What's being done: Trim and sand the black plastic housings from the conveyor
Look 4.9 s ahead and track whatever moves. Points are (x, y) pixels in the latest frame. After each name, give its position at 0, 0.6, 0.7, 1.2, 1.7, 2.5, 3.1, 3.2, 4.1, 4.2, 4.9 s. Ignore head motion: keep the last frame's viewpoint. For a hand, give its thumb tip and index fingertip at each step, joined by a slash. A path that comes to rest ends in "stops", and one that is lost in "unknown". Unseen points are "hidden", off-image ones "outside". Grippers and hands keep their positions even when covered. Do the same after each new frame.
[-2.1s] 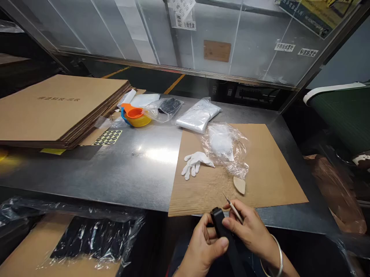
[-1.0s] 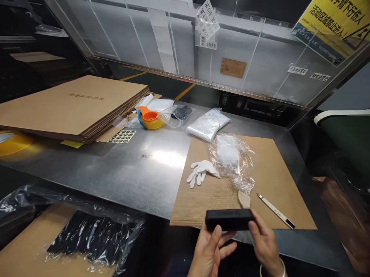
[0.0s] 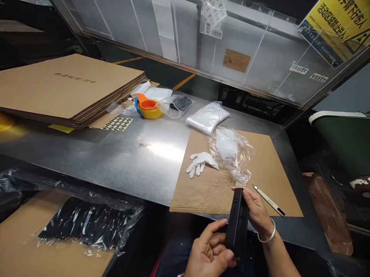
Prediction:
black plastic housing: (237, 223) (236, 222) (236, 222) (236, 218) (236, 221) (232, 212) (225, 195) (226, 195) (231, 196) stops
left hand: (233, 252)/(226, 222) (232, 252)/(225, 239) (232, 252)/(225, 228) (233, 248)/(223, 247) (235, 261)/(233, 253) (228, 237)/(230, 224) (224, 207)/(224, 217) unknown
right hand: (242, 190)/(232, 189) (241, 191)/(231, 189) (241, 190)/(231, 189) (241, 189)/(230, 187) (240, 190)/(228, 189) (235, 185)/(227, 187) (235, 163)/(234, 165) (232, 162)/(233, 162) (231, 159)/(231, 157) (231, 159)/(231, 157) (238, 159)/(239, 161)

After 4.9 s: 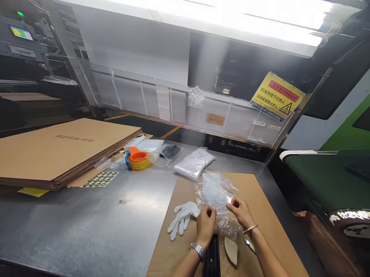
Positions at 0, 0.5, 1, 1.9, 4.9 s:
black plastic housing: (212, 257) (212, 266) outside outside hidden
small clear plastic bag: (220, 203) (190, 227) (209, 255) outside hidden
left hand: (215, 209)/(217, 210) (191, 232)/(195, 229) (198, 264)/(204, 258) outside unknown
right hand: (223, 206)/(225, 208) (217, 258)/(219, 257) outside outside (363, 166)/(358, 168)

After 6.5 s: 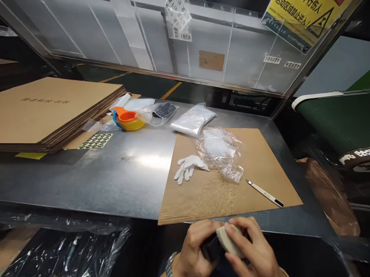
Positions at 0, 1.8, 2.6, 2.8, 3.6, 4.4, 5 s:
white-handled trimming knife: (265, 193) (265, 193) (265, 193) (265, 193) (259, 190) (247, 217) (239, 235)
beige sanding block: (230, 241) (220, 238) (220, 252) (220, 255) (238, 191) stops
black plastic housing: (212, 247) (212, 260) (206, 228) (204, 227) (205, 238) (198, 237) (204, 227)
left hand: (222, 249)/(230, 231) (212, 218)/(228, 217) (203, 200)/(211, 203) (201, 200)/(210, 200) (207, 219)/(203, 202) (194, 210)/(212, 213) (198, 222)/(208, 206)
right hand: (230, 256)/(225, 230) (232, 248)/(217, 230) unknown

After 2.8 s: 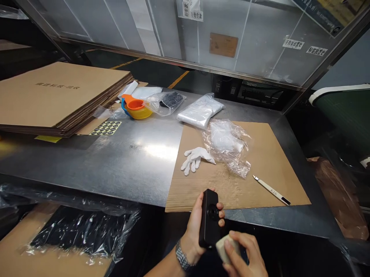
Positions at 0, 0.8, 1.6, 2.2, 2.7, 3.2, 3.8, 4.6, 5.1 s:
white-handled trimming knife: (272, 190) (266, 186) (254, 214) (247, 231) (247, 239) (248, 248) (235, 253) stops
beige sanding block: (227, 249) (246, 187) stops
black plastic housing: (210, 219) (212, 230) (205, 228) (211, 220) (214, 223) (215, 236) (216, 242) (217, 244) (218, 245)
left hand: (207, 193)/(217, 193) (215, 212)/(210, 195) (201, 202)/(220, 206) (205, 215)/(215, 200) (209, 230)/(221, 207) (211, 246)/(228, 221) (208, 261)/(229, 229) (208, 261)/(231, 234) (209, 261)/(231, 233)
right hand: (231, 253)/(228, 239) (266, 187)/(266, 181) (254, 222)/(250, 209) (246, 233)/(235, 222) unknown

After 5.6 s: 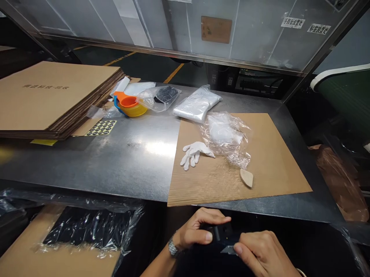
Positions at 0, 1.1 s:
white-handled trimming knife: (234, 250) (252, 221)
left hand: (212, 241)/(232, 221) (214, 206)/(233, 212)
right hand: (233, 244)/(249, 262) (243, 220)/(237, 225)

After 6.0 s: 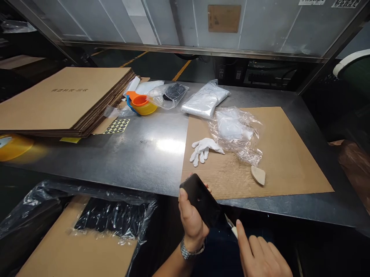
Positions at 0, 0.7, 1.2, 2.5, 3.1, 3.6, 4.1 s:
white-handled trimming knife: (235, 231) (238, 235) (238, 235) (239, 233) (242, 263) (282, 199) (238, 238)
black plastic housing: hidden (207, 203) (208, 204) (212, 205) (213, 204) (224, 213) (233, 218)
right hand: (247, 241)/(237, 223) (244, 243)/(238, 222) (246, 242)/(240, 223) (247, 240)/(244, 235) (237, 248)/(234, 276) (272, 203)/(268, 195) (225, 240)/(241, 248)

